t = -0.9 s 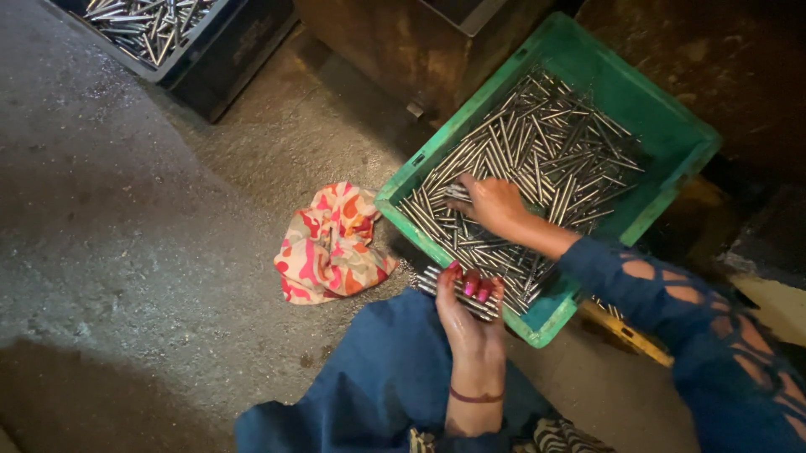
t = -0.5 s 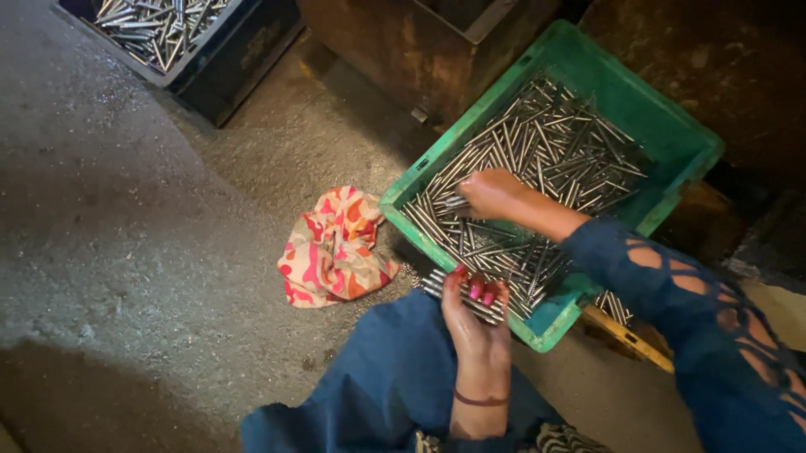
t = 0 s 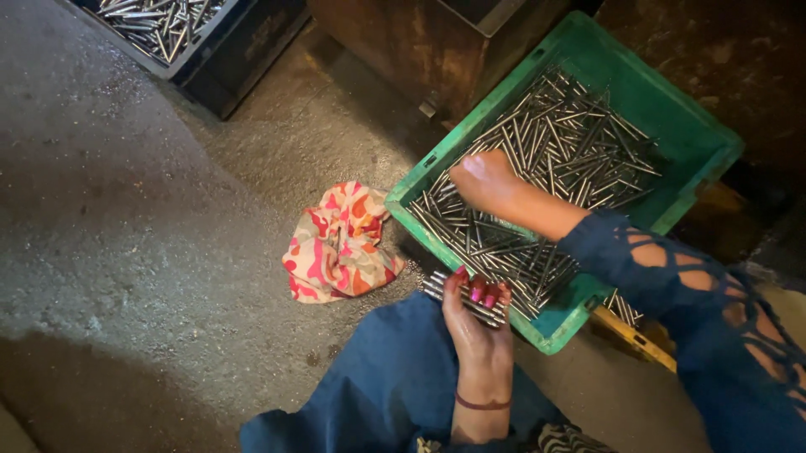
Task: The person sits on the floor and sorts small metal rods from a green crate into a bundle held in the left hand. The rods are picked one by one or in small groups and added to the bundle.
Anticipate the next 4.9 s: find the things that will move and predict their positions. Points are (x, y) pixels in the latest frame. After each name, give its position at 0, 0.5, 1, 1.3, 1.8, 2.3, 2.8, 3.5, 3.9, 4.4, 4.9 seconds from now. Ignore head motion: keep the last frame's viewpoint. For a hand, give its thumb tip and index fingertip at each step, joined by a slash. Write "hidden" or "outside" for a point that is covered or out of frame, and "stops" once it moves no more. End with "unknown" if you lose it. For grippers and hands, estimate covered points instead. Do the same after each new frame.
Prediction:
handful of metal rods: (459, 195) (454, 195) (482, 198) (471, 183) (476, 180) (448, 197) (433, 198) (435, 201) (431, 201) (436, 203) (440, 206)
right hand: (465, 183)/(470, 185) (471, 201)/(468, 189) (478, 209)/(484, 196) (459, 190)/(471, 181) (472, 154)/(470, 169) (434, 211)/(451, 208) (420, 216)/(444, 210) (424, 221)/(437, 209) (430, 219)/(435, 199) (435, 228)/(440, 192) (441, 233)/(438, 196)

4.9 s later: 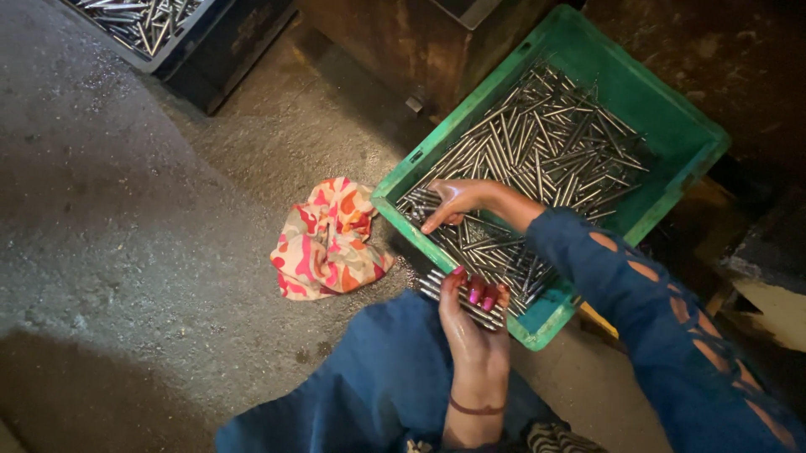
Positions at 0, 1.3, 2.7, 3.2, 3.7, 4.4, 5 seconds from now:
bundle of metal rods: (462, 299) (463, 291) (480, 288) (478, 286) (476, 287) (481, 287) (484, 290)
handful of metal rods: (429, 204) (514, 212) (550, 312) (547, 306) (548, 312) (549, 305) (559, 241)
left hand: (455, 273)/(461, 274) (453, 266)/(460, 265) (479, 268)/(488, 273) (478, 264)/(483, 269) (476, 265)/(482, 267) (490, 268)/(482, 264) (485, 273)/(479, 265)
right hand: (430, 231)/(428, 195) (499, 218)/(502, 211) (514, 331)/(523, 308) (514, 327)/(522, 305) (510, 329)/(522, 311) (514, 315)/(523, 292) (579, 221)/(569, 230)

